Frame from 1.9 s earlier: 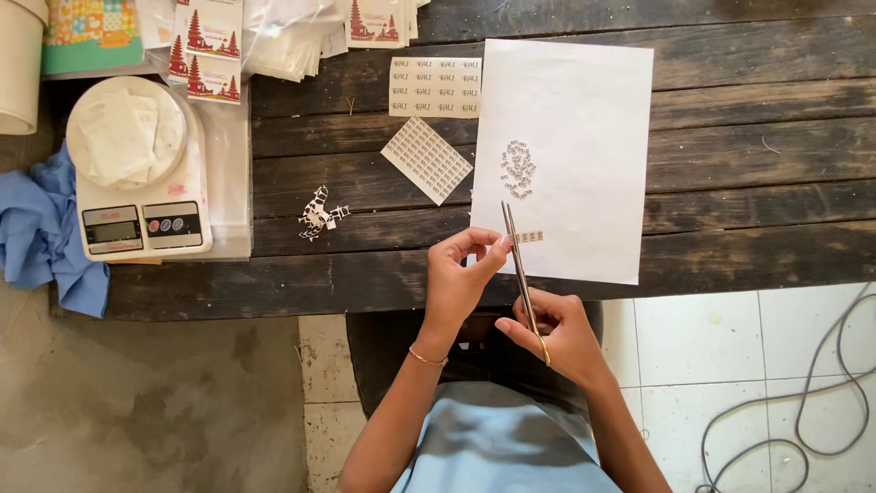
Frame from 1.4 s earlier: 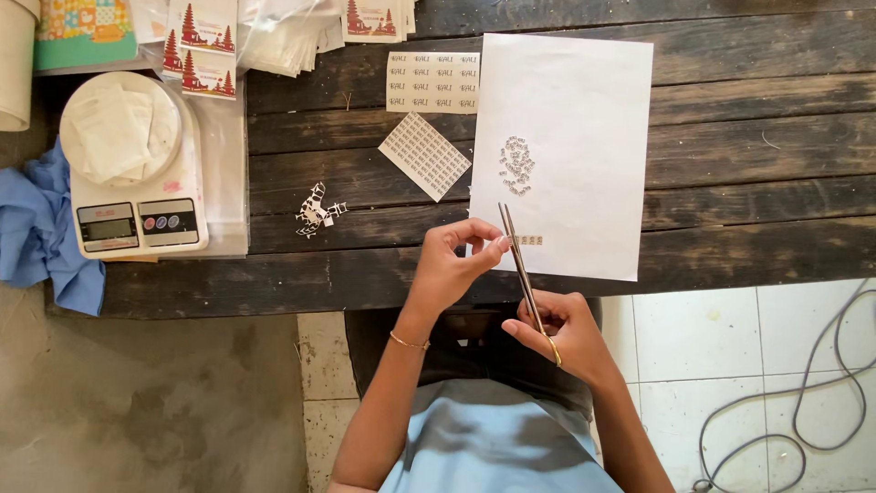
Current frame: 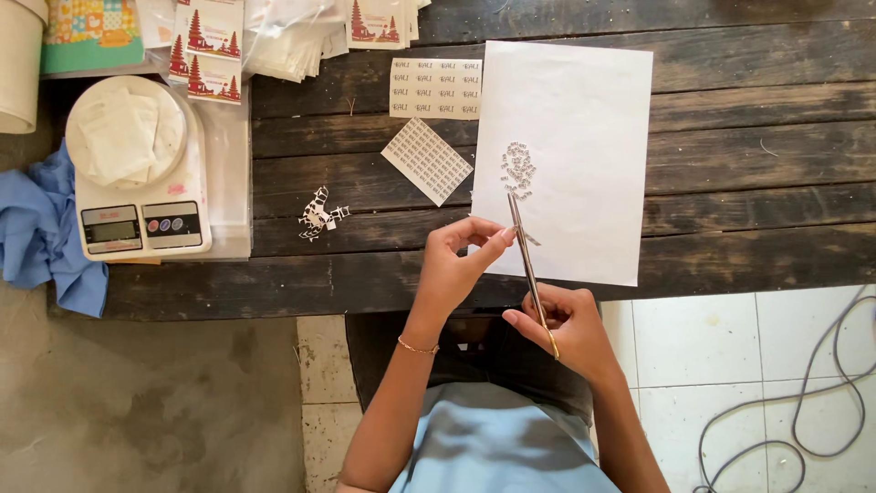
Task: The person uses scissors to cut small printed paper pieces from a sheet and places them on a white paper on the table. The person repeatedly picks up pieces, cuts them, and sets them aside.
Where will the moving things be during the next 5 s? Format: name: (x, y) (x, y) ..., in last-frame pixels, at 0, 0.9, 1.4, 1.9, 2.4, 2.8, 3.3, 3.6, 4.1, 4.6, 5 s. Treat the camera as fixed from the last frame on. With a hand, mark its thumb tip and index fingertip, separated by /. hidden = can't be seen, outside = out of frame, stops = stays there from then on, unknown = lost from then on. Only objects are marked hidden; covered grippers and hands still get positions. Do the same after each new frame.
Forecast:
metal scissors with gold handles: (530, 274) (530, 277) (530, 279) (530, 279) (577, 232) (570, 236) (569, 235) (589, 240) (578, 233) (566, 246) (472, 296)
small printed paper strip: (528, 237) (529, 246) (517, 254) (505, 262) (494, 270) (494, 270) (497, 265) (498, 257) (516, 274) (496, 260) (438, 247)
left hand: (513, 233)/(511, 233) (513, 241)/(511, 240) (511, 239)/(509, 237) (510, 239)/(508, 236) (505, 188)/(503, 188) (473, 175)/(472, 180) (503, 266)/(500, 247) (505, 262)/(493, 245) (516, 281)/(509, 282) (497, 272)/(490, 256) (433, 254)/(424, 242)
right hand: (507, 313)/(533, 326) (508, 320)/(534, 331) (512, 322)/(538, 332) (513, 318)/(536, 331) (542, 263)/(549, 284) (539, 269)/(547, 287) (538, 268)/(545, 286) (547, 270)/(551, 287) (523, 274)/(523, 275) (502, 295)/(517, 290) (454, 357)/(477, 336)

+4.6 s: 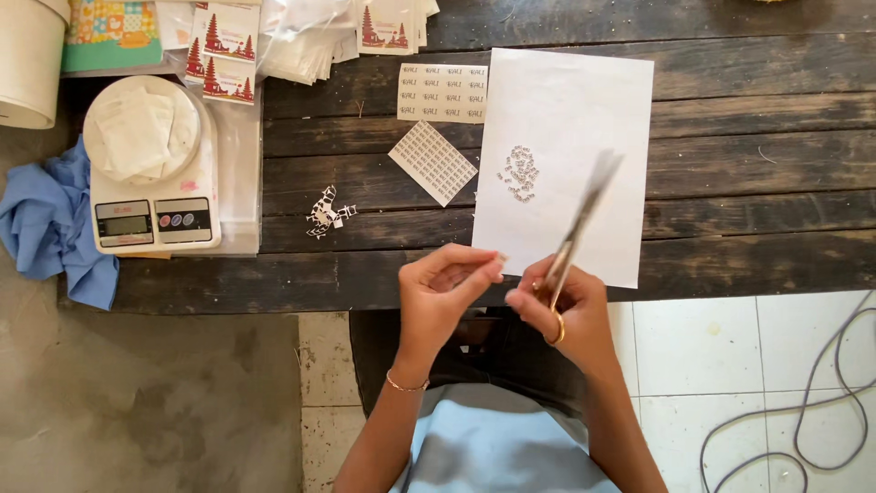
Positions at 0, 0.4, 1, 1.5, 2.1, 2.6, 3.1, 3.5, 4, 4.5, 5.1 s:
metal scissors with gold handles: (569, 246) (476, 294) (477, 292) (477, 290) (481, 289) (484, 291) (484, 290) (475, 288) (516, 240) (548, 222) (496, 296)
small printed paper strip: (501, 259) (444, 245) (456, 246) (457, 246) (462, 246) (460, 248) (456, 249) (446, 245) (471, 280) (481, 264) (469, 261)
left hand: (501, 270)/(495, 254) (440, 251)/(431, 239) (452, 249)/(445, 243) (454, 249)/(447, 243) (461, 253)/(454, 247) (453, 252)/(444, 244) (449, 250)/(440, 242) (438, 244)/(430, 238) (468, 282)/(462, 269) (476, 259)/(473, 254) (477, 260)/(469, 256)
right hand: (506, 293)/(520, 289) (458, 353)/(481, 334) (455, 349)/(476, 334) (458, 345)/(484, 339) (456, 336)/(482, 342) (461, 336)/(489, 341) (465, 336)/(492, 343) (458, 329)/(485, 338) (476, 290)/(480, 281) (488, 270)/(493, 270) (465, 370)/(491, 345)

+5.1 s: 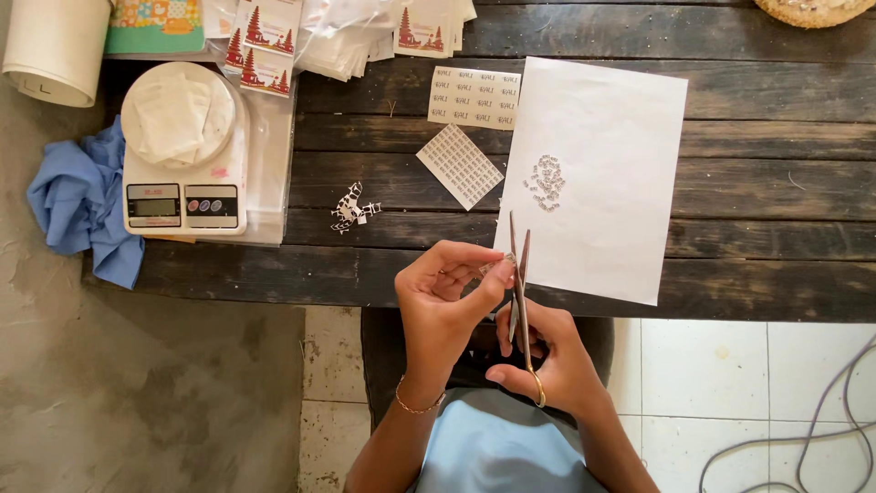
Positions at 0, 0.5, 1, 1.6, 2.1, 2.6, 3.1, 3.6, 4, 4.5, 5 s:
small printed paper strip: (498, 264) (497, 270) (498, 270) (497, 272) (492, 271) (491, 276) (488, 278) stops
left hand: (508, 264)/(500, 260) (508, 269)/(504, 262) (509, 271)/(504, 264) (510, 273)/(503, 266) (507, 273)/(499, 264) (503, 278)/(501, 269) (502, 278)/(497, 271) (501, 280)/(500, 273) (499, 279)/(497, 272) (499, 280)/(497, 273) (498, 283)/(472, 277)
right hand: (488, 373)/(511, 350) (487, 371)/(515, 348) (487, 374)/(520, 352) (492, 370)/(525, 356) (487, 363)/(529, 359) (500, 380)/(522, 360) (501, 380)/(531, 361) (496, 378)/(532, 362) (497, 382)/(532, 362) (496, 378)/(529, 365) (503, 382)/(544, 372)

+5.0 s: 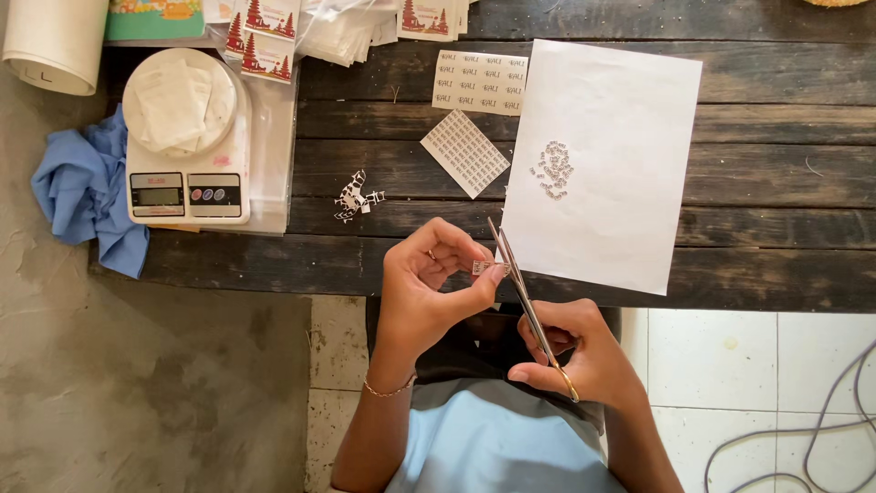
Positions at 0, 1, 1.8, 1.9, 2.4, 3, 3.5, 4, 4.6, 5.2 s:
metal scissors with gold handles: (526, 301) (571, 203) (643, 211) (625, 228) (546, 290) (545, 291) (550, 294) (550, 306) (551, 306) (544, 295)
small printed paper strip: (489, 268) (482, 264) (541, 237) (538, 231) (546, 239) (546, 242) (546, 247) (542, 257) (541, 257) (544, 244)
left hand: (503, 271)/(476, 264) (481, 259)/(477, 237) (532, 253)/(527, 248) (526, 245)/(523, 248) (537, 253)/(530, 265) (535, 261)/(528, 271) (536, 265)/(530, 267) (526, 273)/(517, 278) (523, 268)/(513, 271) (523, 256)/(518, 254)
right hand: (508, 371)/(549, 362) (523, 265)/(523, 251) (551, 254)/(556, 252) (531, 299)/(546, 281) (508, 366)/(529, 335) (501, 355)/(529, 339) (519, 346)/(545, 350) (549, 359)/(571, 357) (560, 357)/(581, 356) (534, 344)/(556, 347)

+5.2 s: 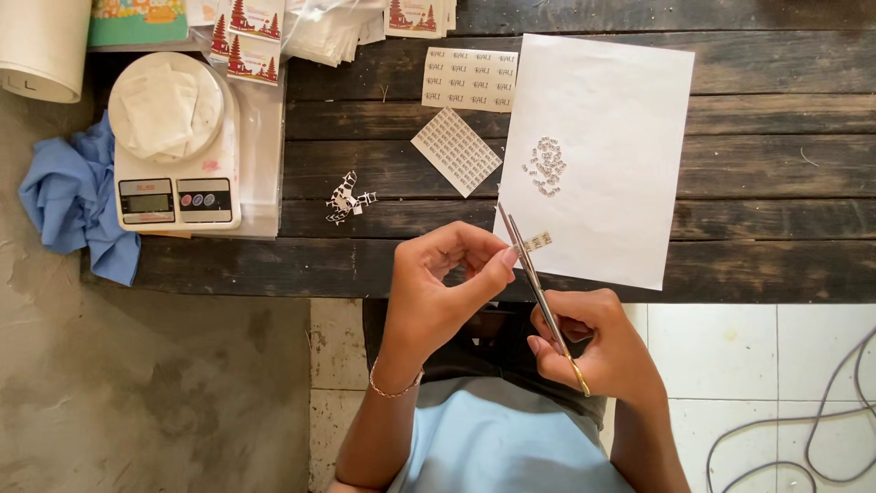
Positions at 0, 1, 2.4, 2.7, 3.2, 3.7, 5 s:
metal scissors with gold handles: (538, 294) (546, 298) (571, 284) (572, 287) (574, 284) (572, 273) (608, 254)
small printed paper strip: (534, 244) (542, 257) (571, 247) (569, 248) (566, 244) (553, 227) (562, 222)
left hand: (513, 257)/(508, 255) (526, 267)/(520, 264) (559, 248)/(560, 246) (557, 249)/(557, 247) (557, 247)/(556, 243) (557, 232)/(550, 236) (520, 148)/(523, 149)
right hand: (529, 344)/(551, 346) (532, 351)/(557, 351) (557, 331)/(577, 337) (560, 333)/(583, 338) (570, 326)/(588, 331) (568, 315)/(590, 321) (587, 295)/(597, 313)

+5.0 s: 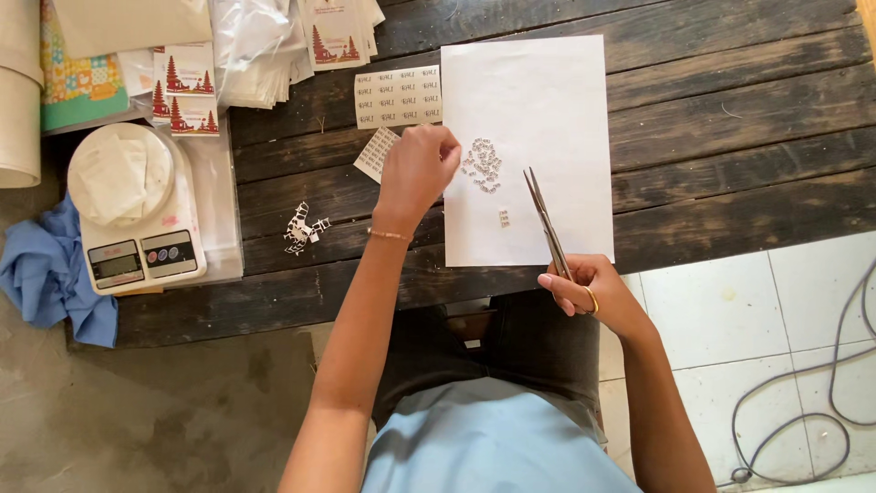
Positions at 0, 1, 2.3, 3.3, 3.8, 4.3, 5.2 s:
metal scissors with gold handles: (552, 238) (551, 239) (558, 239) (519, 222) (457, 295) (463, 290) (465, 294)
small printed paper strip: (504, 216) (504, 220) (480, 223) (454, 249) (430, 244) (441, 246) (443, 246)
left hand: (456, 154)/(460, 154) (504, 226)/(505, 216) (482, 233)/(480, 210) (450, 255)/(447, 249) (424, 253)/(415, 248) (433, 255)/(426, 251) (433, 257)/(427, 255)
right hand: (539, 281)/(552, 297) (538, 281)/(554, 298) (534, 280)/(543, 295) (471, 267)/(480, 270) (433, 364)/(455, 336) (440, 357)/(461, 333) (444, 362)/(467, 340)

